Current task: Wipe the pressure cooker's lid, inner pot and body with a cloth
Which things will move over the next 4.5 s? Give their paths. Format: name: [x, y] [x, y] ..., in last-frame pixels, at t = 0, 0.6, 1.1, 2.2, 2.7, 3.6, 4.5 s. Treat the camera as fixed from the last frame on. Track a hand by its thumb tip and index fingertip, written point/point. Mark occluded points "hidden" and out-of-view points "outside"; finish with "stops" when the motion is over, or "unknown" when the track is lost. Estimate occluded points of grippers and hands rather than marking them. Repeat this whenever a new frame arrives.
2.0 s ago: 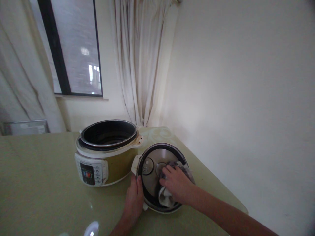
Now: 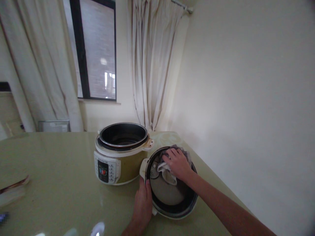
gray patterned cloth: [171, 164] [172, 167] [180, 186] [168, 159] [190, 191] [170, 170] [183, 204]
round pressure cooker lid: [171, 182] [170, 180] [170, 181] [170, 182] [173, 186] [175, 191] [173, 189]
left hand: [147, 180]/[149, 175] [148, 179]/[150, 177] [148, 179]/[149, 175] [147, 180]/[148, 177] [149, 180]/[150, 176] [145, 177]/[149, 169] [146, 177]/[150, 174]
right hand: [167, 163]/[165, 158] [166, 165]/[164, 163] [177, 182]/[174, 173] [161, 160]/[160, 159] [185, 190]/[184, 178] [166, 159]/[162, 156] [183, 200]/[179, 196]

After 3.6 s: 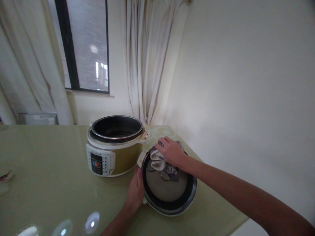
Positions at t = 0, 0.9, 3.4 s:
gray patterned cloth: [164, 161] [176, 191] hidden
round pressure cooker lid: [168, 180] [169, 178] [188, 148]
left hand: [140, 168]/[144, 161] [141, 169]/[144, 166] [156, 154]/[154, 150]
right hand: [161, 151]/[157, 149] [175, 188]/[172, 184] unknown

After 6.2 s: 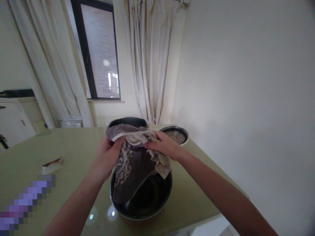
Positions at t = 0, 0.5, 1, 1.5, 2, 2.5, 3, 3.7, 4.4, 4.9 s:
gray patterned cloth: [136, 161] [139, 165] [142, 164] [140, 166] [141, 163] [142, 147] [147, 158] [150, 177] [132, 191] [158, 181]
black-lined inner pot: [141, 192] [141, 192] [141, 192] [141, 192] [141, 192] [141, 192] [141, 192] [139, 185] [146, 195] [146, 196]
left hand: [129, 133]/[131, 133] [145, 144]/[138, 142] [148, 133]/[143, 136] [146, 136]/[139, 140] [148, 141]/[137, 145] [136, 128]/[130, 131] [150, 117]/[146, 118] [160, 204]/[156, 206] [152, 235]/[145, 229] [156, 229]/[151, 221]
right hand: [144, 144]/[144, 138] [157, 136]/[152, 139] [167, 122]/[155, 131] [156, 138]/[152, 133] [165, 131]/[158, 129] [170, 121]/[169, 124] [152, 128]/[154, 121] [159, 180]/[158, 157] [127, 176]/[118, 173] [164, 175]/[167, 167]

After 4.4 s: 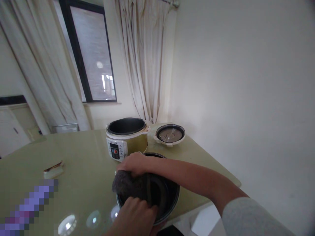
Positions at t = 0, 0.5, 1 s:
gray patterned cloth: [135, 186] [159, 176] [144, 169]
left hand: [156, 223]/[149, 218] [159, 216]/[154, 210] [160, 218]/[150, 218]
right hand: [129, 173]/[121, 171] [164, 169]/[167, 162] [144, 155]/[140, 152]

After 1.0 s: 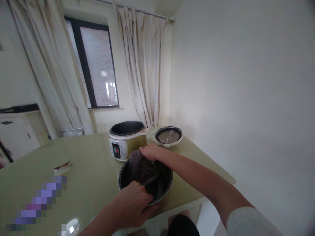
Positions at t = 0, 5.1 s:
gray patterned cloth: [142, 167] [163, 174]
black-lined inner pot: [146, 180] [158, 167]
left hand: [155, 207]/[146, 208] [153, 188]/[142, 182]
right hand: [142, 155]/[139, 152] [161, 174]/[160, 173]

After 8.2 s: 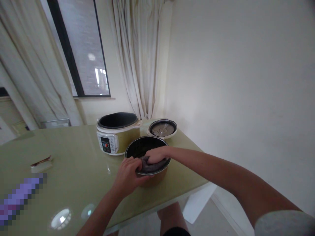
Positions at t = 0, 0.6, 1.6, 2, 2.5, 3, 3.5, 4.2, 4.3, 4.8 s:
gray patterned cloth: [152, 165] [153, 142] [150, 152] [149, 158] [141, 166] [139, 174] [141, 215] [155, 196] [154, 196] [143, 198]
black-lined inner pot: [148, 159] [142, 165] [139, 175] [141, 199] [141, 199] [141, 199] [141, 199] [133, 183] [133, 182] [133, 180]
left hand: [151, 173]/[139, 173] [152, 172]/[143, 175] [138, 187]/[130, 181] [142, 163]/[140, 151] [135, 140]/[143, 138] [135, 146]/[144, 147] [123, 184]/[123, 171] [135, 187]/[129, 183] [135, 186]/[130, 184] [127, 189]/[123, 182]
right hand: [148, 163]/[147, 165] [157, 135]/[156, 129] unknown

